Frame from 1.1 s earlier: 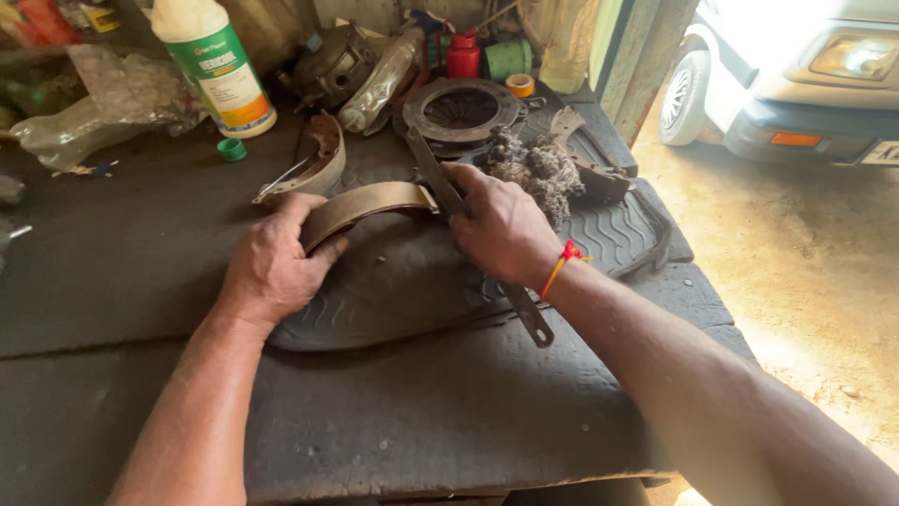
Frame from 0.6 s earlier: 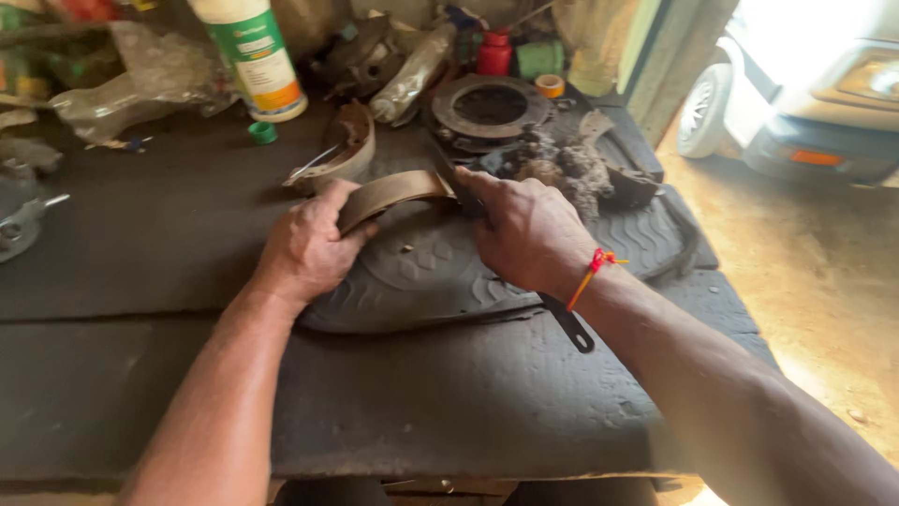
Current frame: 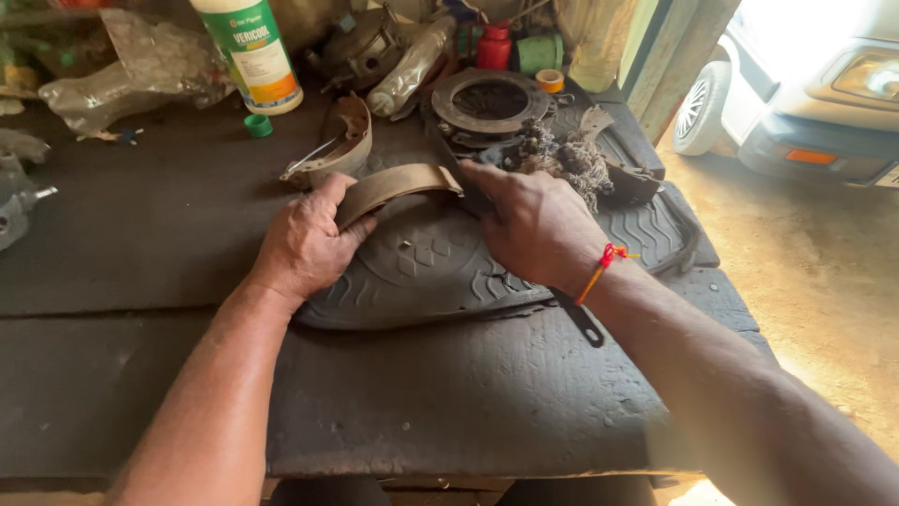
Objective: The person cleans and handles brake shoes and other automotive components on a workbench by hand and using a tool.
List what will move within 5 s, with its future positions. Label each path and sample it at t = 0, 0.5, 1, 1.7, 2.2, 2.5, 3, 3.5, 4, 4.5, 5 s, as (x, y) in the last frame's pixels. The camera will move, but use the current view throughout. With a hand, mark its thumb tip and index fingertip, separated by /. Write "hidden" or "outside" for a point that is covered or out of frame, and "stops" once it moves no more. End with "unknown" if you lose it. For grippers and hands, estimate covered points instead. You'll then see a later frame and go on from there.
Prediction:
curved brake shoe with tan lining: (395, 181) (382, 186) (376, 185) (389, 188) (391, 188) (381, 191) (389, 186) (393, 183) (389, 186) (386, 183) (393, 178)
long flat metal blade: (511, 239) (489, 236) (494, 236) (501, 236) (502, 237) (449, 244) (491, 239) (505, 233) (502, 236) (498, 225) (507, 213)
right hand: (484, 225)/(460, 166) (476, 233)/(449, 171) (466, 233)/(433, 171) (483, 217)/(453, 165) (477, 212)/(445, 156) (446, 228)/(414, 166) (467, 209)/(445, 146) (484, 207)/(460, 150) (479, 215)/(452, 164) (484, 209)/(459, 159) (481, 203)/(456, 150)

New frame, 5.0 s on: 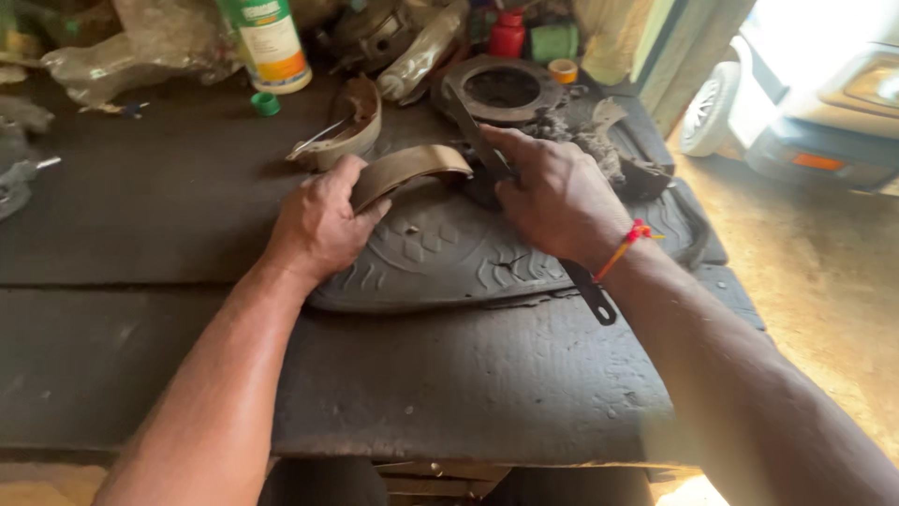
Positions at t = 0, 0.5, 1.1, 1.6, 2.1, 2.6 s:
long flat metal blade: (523, 204) (520, 216) (511, 211) (505, 213) (431, 250) (463, 226)
left hand: (384, 204)/(363, 176) (384, 201)/(364, 176) (387, 203)/(367, 176) (389, 213)/(366, 187) (393, 211)/(374, 193) (394, 210)/(375, 189)
right hand: (497, 192)/(474, 136) (501, 196)/(479, 142) (500, 206)/(472, 155) (477, 178)/(467, 134) (415, 214)/(402, 157) (429, 199)/(420, 140)

